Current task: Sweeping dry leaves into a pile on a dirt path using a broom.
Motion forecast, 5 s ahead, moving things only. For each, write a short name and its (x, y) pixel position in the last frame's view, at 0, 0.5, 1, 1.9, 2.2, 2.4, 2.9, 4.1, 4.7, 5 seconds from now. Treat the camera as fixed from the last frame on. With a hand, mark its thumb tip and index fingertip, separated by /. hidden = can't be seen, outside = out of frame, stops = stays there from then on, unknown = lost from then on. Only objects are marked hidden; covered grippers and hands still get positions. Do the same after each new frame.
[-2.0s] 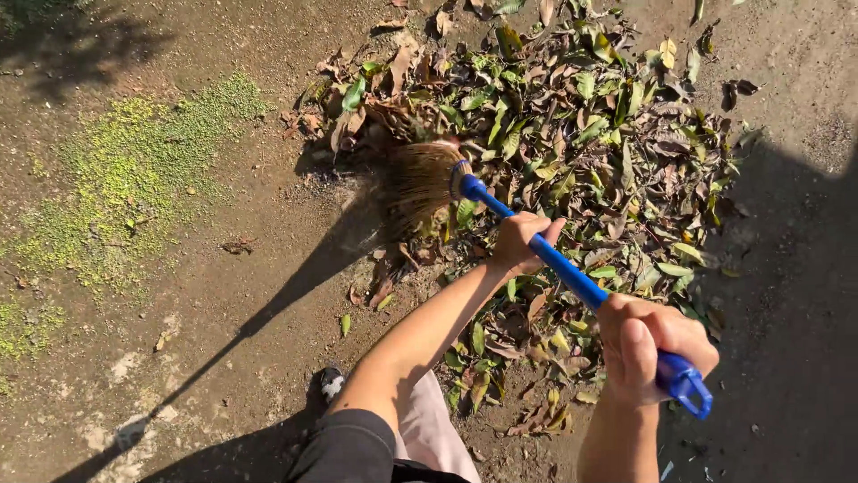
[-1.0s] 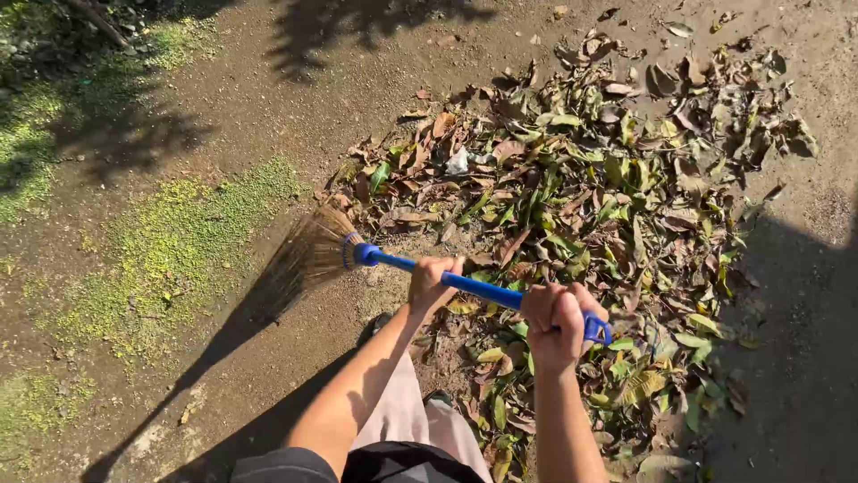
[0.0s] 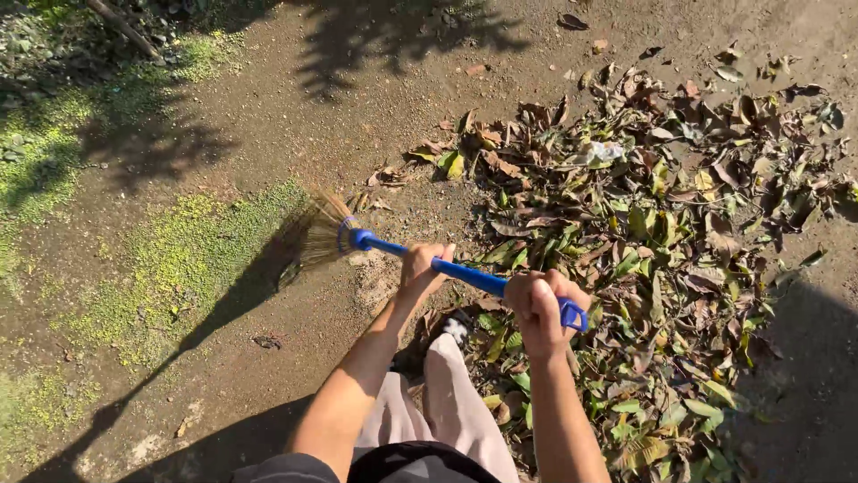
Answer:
blue-handled stick broom: (405, 252) (507, 165) (405, 205) (241, 260) (282, 164) (199, 187) (204, 172) (452, 3) outside outside
left hand: (460, 244)/(450, 266) (572, 182)/(550, 206) (450, 194)/(444, 218) (313, 230)/(317, 252) (345, 142)/(345, 171) (277, 152)/(281, 182) (293, 142)/(296, 168) outside/(502, 21) outside/(482, 15) outside
right hand: (547, 285)/(551, 312) (798, 260)/(787, 278) (545, 190)/(556, 213) (297, 203)/(335, 215) (428, 152)/(459, 146) (373, 111)/(387, 135) (250, 83)/(287, 101) unknown

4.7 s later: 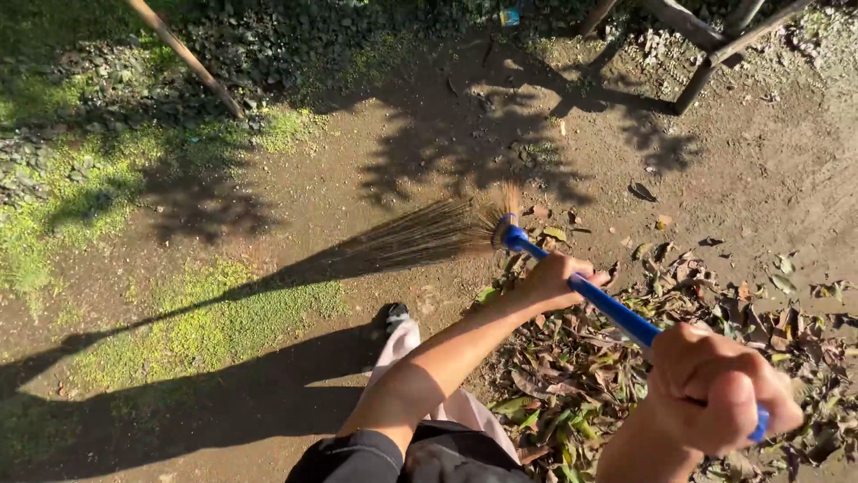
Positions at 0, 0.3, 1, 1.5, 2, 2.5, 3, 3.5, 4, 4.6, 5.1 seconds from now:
blue-handled stick broom: (542, 255) (486, 193) (544, 141) (586, 104) (626, 24) outside outside outside outside outside outside
left hand: (602, 274)/(576, 288) (557, 218)/(537, 235) (597, 187)/(570, 201) (610, 150)/(591, 163) (657, 92)/(631, 107) (618, 38)/(595, 49) (623, 18)/(605, 26) outside outside outside outside
right hand: (734, 373)/(711, 390) (786, 317)/(738, 329) (734, 204)/(698, 234) (747, 97)/(724, 129) outside/(830, 76) outside outside outside outside outside outside

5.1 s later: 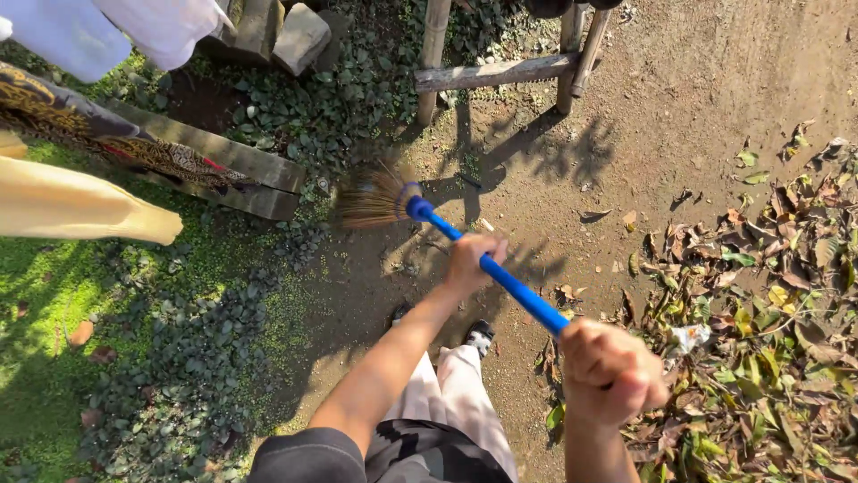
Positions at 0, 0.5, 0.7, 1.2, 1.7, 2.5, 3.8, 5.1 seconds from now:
blue-handled stick broom: (456, 236) (503, 255) (461, 266) (548, 265) (485, 280) (548, 267) (557, 221) (525, 240)
small blue wrapper: (362, 188) (362, 188) (362, 188) (398, 190) (403, 189) (403, 189) (403, 189) hidden
left hand: (506, 244)/(490, 262) (584, 289)/(559, 299) (516, 271)/(501, 284) (606, 302)/(583, 315) (539, 293)/(522, 298) (604, 279)/(584, 287) (611, 238)/(592, 243) (579, 264)/(559, 271)
right hand: (665, 370)/(614, 375) outside (733, 372)/(673, 372) outside (756, 359)/(707, 368) outside/(836, 409) (848, 383)/(791, 387) (780, 406)/(739, 405)

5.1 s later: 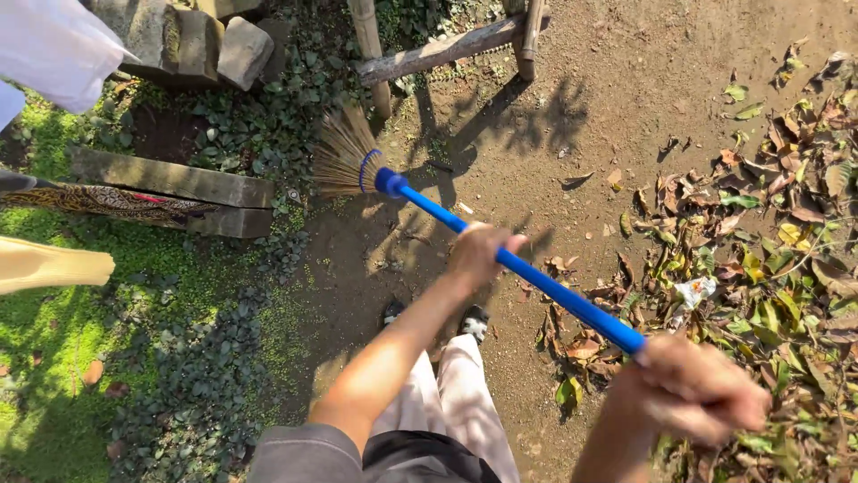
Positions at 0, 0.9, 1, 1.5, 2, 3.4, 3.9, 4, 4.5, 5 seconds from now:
blue-handled stick broom: (456, 224) (532, 234) (560, 233) (668, 241) (840, 281) (848, 450) (626, 376) (619, 377) (789, 296) (692, 447)
pile of dry leaves: (757, 282) (757, 282) (757, 282) (757, 282) (757, 282) (757, 282) (757, 282) (757, 282) outside (709, 285)
small blue wrapper: hidden (503, 129) (635, 99) stops
left hand: (521, 239)/(503, 250) (579, 250)/(554, 258) (599, 248)/(578, 255) (715, 284)/(677, 277) (828, 309)/(793, 312) outside/(857, 429) (696, 383)/(671, 370) (695, 397)/(671, 379) outside/(823, 324) (810, 478)/(763, 447)
right hand: (730, 363)/(688, 367) (755, 373)/(708, 374) (744, 392)/(742, 397) outside outside (739, 476)/(725, 457) (593, 388)/(587, 380) (587, 386)/(577, 375) (734, 242)/(726, 252) (655, 429)/(647, 431)

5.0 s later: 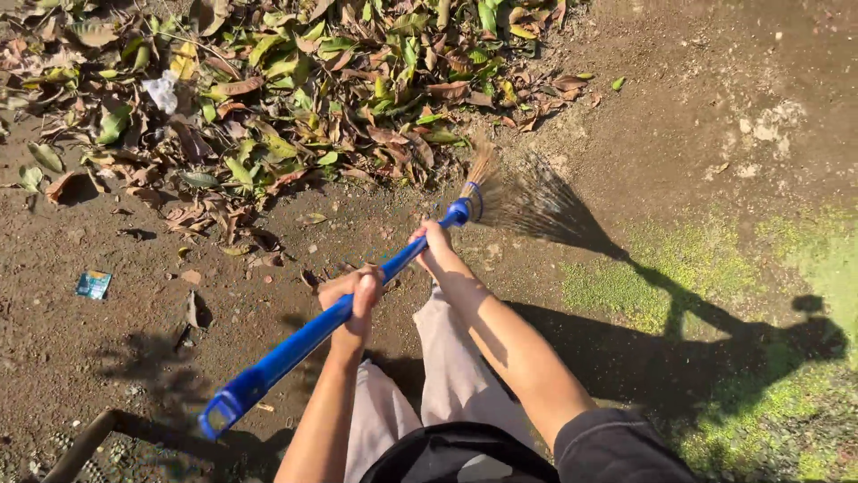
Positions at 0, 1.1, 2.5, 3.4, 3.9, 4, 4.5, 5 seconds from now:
blue-handled stick broom: (412, 251) (422, 158) outside outside outside outside outside outside
pile of dry leaves: (288, 94) (288, 94) outside outside outside outside stops
left hand: (368, 279)/(362, 305) (402, 123)/(402, 152) outside outside outside outside outside outside
right hand: (423, 218)/(427, 225) (420, 162)/(426, 164) outside (486, 41)/(492, 41) outside outside (639, 4)/(636, 8) (600, 16)/(600, 23)

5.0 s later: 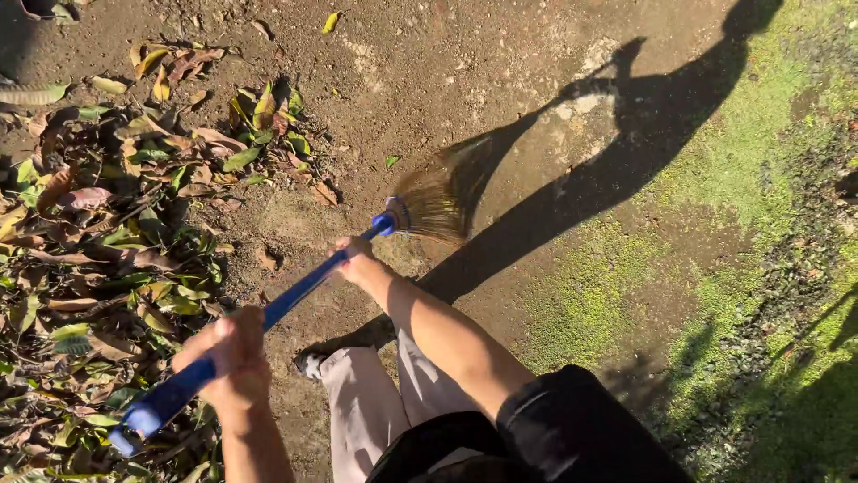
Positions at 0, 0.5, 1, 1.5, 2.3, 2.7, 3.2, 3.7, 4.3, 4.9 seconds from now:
blue-handled stick broom: (338, 258) (211, 219) (51, 281) outside outside outside outside outside outside outside
pile of dry leaves: (101, 262) (101, 262) outside outside outside (36, 330) stops
left hand: (222, 330)/(236, 358) outside outside outside outside outside unknown
right hand: (335, 243)/(341, 245) (222, 186)/(231, 191) (101, 268)/(110, 259) (44, 97)/(62, 99) outside (121, 13)/(129, 14) outside outside outside outside

